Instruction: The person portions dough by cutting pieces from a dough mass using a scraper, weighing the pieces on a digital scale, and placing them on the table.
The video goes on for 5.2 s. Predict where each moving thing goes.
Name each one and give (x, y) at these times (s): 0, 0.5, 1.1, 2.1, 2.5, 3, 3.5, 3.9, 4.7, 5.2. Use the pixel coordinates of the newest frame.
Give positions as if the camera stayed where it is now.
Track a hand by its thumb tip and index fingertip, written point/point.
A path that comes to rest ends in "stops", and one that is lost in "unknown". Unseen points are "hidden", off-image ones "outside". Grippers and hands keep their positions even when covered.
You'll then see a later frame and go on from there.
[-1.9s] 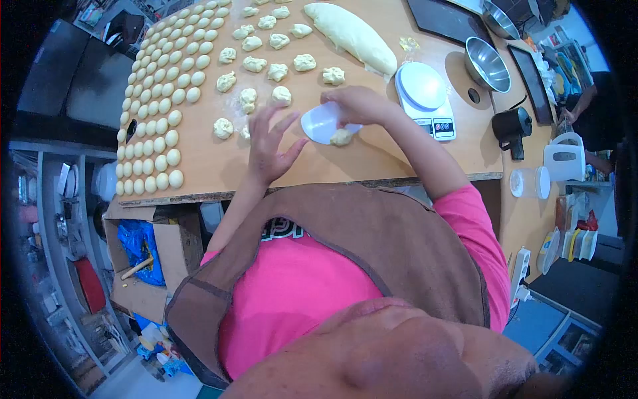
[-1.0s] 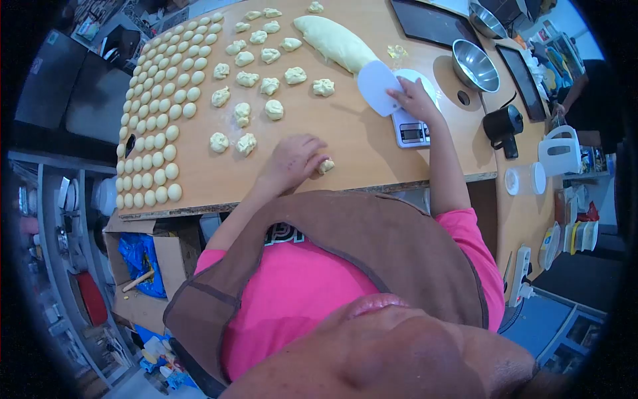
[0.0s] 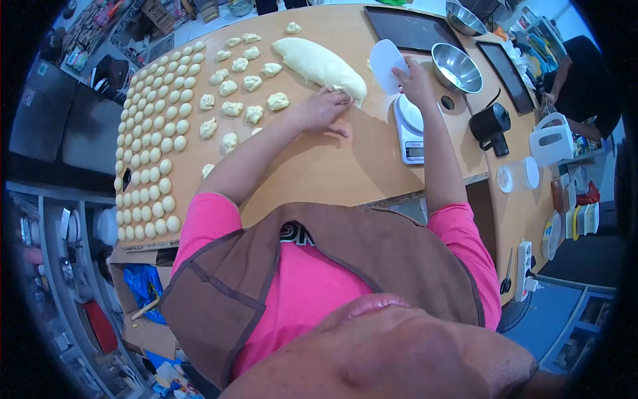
white plastic dough scraper: (388, 66) (341, 40) (365, 55) (368, 92) (346, 91) (337, 101) (327, 99) (344, 134) (440, 116) (466, 133)
white digital kitchen scale: (417, 128) (417, 128) (417, 128) (417, 128) (417, 128) (417, 128) (417, 128) (417, 128) (400, 141) (400, 143)
small dough piece: hidden hidden hidden hidden hidden hidden (337, 130) (345, 151) (378, 126) (408, 124)
left hand: (345, 130)/(352, 102) (298, 48)/(300, 54) (316, 49)/(316, 59) (347, 117)/(343, 94) (344, 123)/(337, 111) (338, 126)/(336, 119) (337, 137)/(337, 122) (340, 156)/(347, 141) (385, 128)/(387, 119) (416, 124)/(423, 86)
right hand: (394, 64)/(399, 58) (342, 39)/(347, 31) (364, 51)/(366, 40) (377, 98)/(379, 78) (358, 91)/(341, 62) (350, 113)/(341, 82) (341, 100)/(320, 72) (353, 143)/(339, 110) (444, 115)/(443, 109) (469, 134)/(470, 128)

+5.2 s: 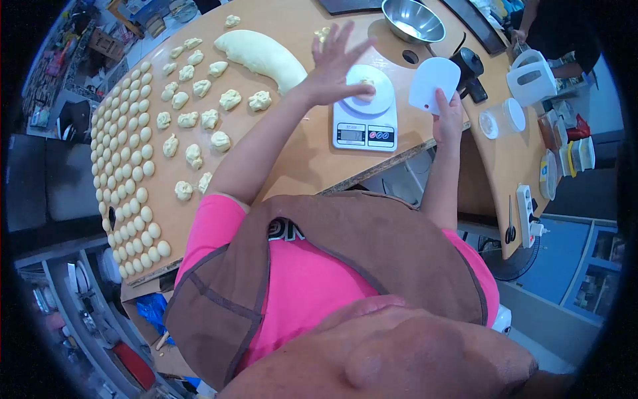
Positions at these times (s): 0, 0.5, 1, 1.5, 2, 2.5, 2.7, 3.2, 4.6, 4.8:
white plastic dough scraper: (435, 85) (390, 84) (360, 82) (417, 65) (407, 75) (392, 73) (408, 78) (394, 82) (308, 67) (297, 81)
small dough piece: (367, 89) (362, 92) (362, 91) (361, 90) (361, 90) (361, 91) (362, 88) hidden (243, 126) (243, 126)
left hand: (375, 87)/(375, 45) (354, 130)/(363, 101) (358, 136)/(358, 98) (336, 107)/(335, 82) (307, 114)/(295, 93) (358, 125)/(361, 90) (364, 98)/(365, 61) (271, 71)/(286, 81) (309, 100)/(305, 93) (301, 104)/(297, 99)
right hand: (438, 86)/(439, 79) (393, 87)/(406, 63) (366, 79)/(361, 55) (421, 67)/(442, 61) (412, 73)/(430, 62) (394, 77)/(409, 57) (417, 78)/(418, 71) (402, 84)/(401, 76) (325, 60)/(322, 47) (309, 67)/(301, 56)

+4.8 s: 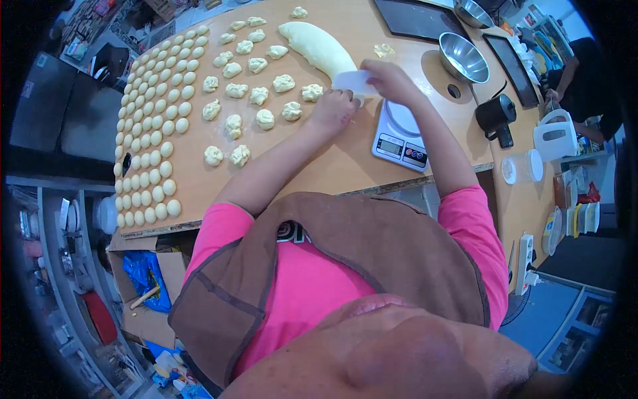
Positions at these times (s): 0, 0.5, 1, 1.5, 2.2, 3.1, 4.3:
white plastic dough scraper: (355, 84) (344, 83) (343, 106) (471, 103) (437, 92) (348, 88) (435, 102)
small dough piece: hidden (352, 109) (383, 107) (414, 108) (412, 104) hidden (420, 92)
left hand: (351, 107)/(348, 101) (342, 120)/(344, 113) (357, 129)/(357, 117) (409, 117)/(422, 99) (372, 108)/(376, 92) (371, 142)/(364, 107) (420, 93)/(420, 87)
right hand: (369, 75)/(365, 63) (360, 91)/(356, 68) (358, 114)/(350, 97) (460, 101)/(476, 98) (431, 94)/(454, 80) (366, 102)/(352, 72) (432, 109)/(453, 94)

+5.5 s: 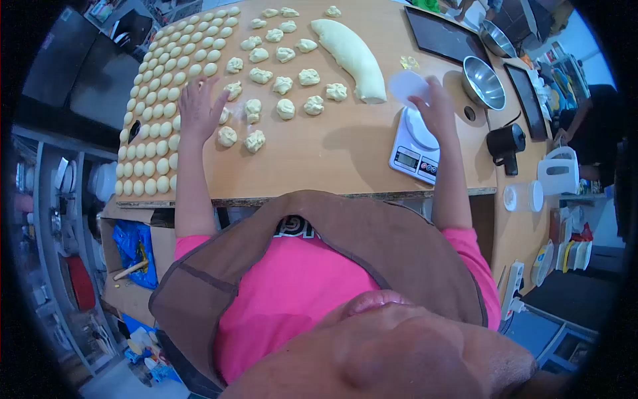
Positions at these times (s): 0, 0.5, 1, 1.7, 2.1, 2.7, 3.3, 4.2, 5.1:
white plastic dough scraper: (410, 89) (351, 70) (370, 75) (373, 87) (415, 72) (477, 131) (459, 122) stops
small dough piece: hidden hidden hidden hidden (373, 81) (404, 103) (428, 122) stops
left hand: (224, 91)/(216, 82) (360, 111)/(348, 88) (375, 100)/(362, 89) (370, 112)/(368, 98) (379, 83)/(369, 61) (430, 127)/(448, 107) (411, 140)/(422, 126) (418, 148)/(425, 116) (425, 123)/(425, 113)
right hand: (412, 94)/(425, 80) (367, 66)/(355, 52) (377, 89)/(381, 69) (385, 93)/(383, 71) (410, 75)/(427, 67) (474, 131)/(490, 131) (457, 126)/(472, 118) (455, 122)/(472, 116) (456, 121)/(479, 106)

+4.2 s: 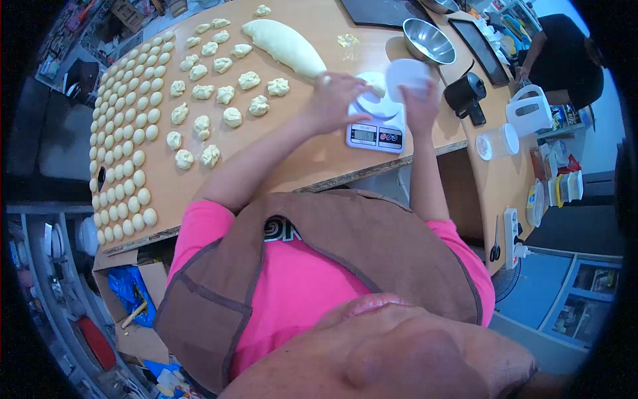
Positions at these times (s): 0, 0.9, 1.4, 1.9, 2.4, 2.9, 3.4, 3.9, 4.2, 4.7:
white plastic dough scraper: (409, 81) (405, 80) (372, 80) (437, 75) (401, 87) (403, 88) (416, 81) (397, 84) (384, 88) (424, 90)
small dough piece: (377, 91) (378, 91) (368, 93) (375, 89) (373, 87) (383, 68) (377, 90) stops
left hand: (370, 119)/(369, 87) (374, 94)/(372, 84) (368, 92)/(364, 90) (334, 66)/(329, 57) (375, 86)/(372, 66) (388, 70)/(387, 50) (362, 81)/(365, 74) (375, 132)/(381, 100) (379, 138)/(377, 99) (368, 113)/(364, 87)
right hand: (403, 84)/(420, 74) (404, 83)/(424, 62) (379, 80)/(384, 53) (428, 74)/(459, 72) (405, 87)/(420, 66) (405, 87)/(420, 68) (413, 82)/(434, 63) (398, 88)/(409, 63) (391, 90)/(394, 64) (408, 91)/(434, 81)

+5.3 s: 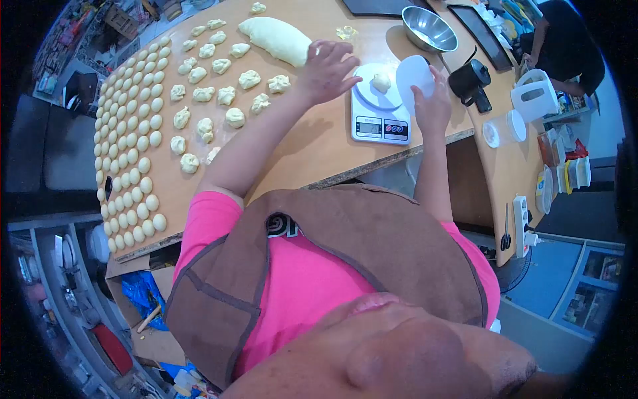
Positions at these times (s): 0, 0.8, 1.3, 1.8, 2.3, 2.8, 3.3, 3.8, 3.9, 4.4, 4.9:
white plastic dough scraper: (415, 83) (413, 80) (429, 95) (418, 55) (409, 70) (437, 83) (442, 83) (434, 67) (401, 55) (310, 54) (320, 52)
small dough piece: (381, 83) (320, 47) (276, 21) (246, 7) (246, 7) (244, 9) outside (239, 11) stops
left hand: (360, 77)/(355, 62) (320, 41)/(322, 35) outside (251, 20)/(243, 6) (239, 9)/outside (239, 3)/outside outside (252, 5)/outside (271, 15)/outside (334, 113)/(330, 80) (335, 117)/(324, 78)
right hand: (416, 84)/(433, 64) (413, 84)/(428, 64) (424, 96)/(448, 90) (418, 58)/(431, 51) (411, 75)/(422, 67) (438, 85)/(450, 82) (443, 86)/(456, 83) (438, 70)/(448, 68) (410, 60)/(415, 56) (321, 46)/(312, 41) (331, 59)/(334, 40)

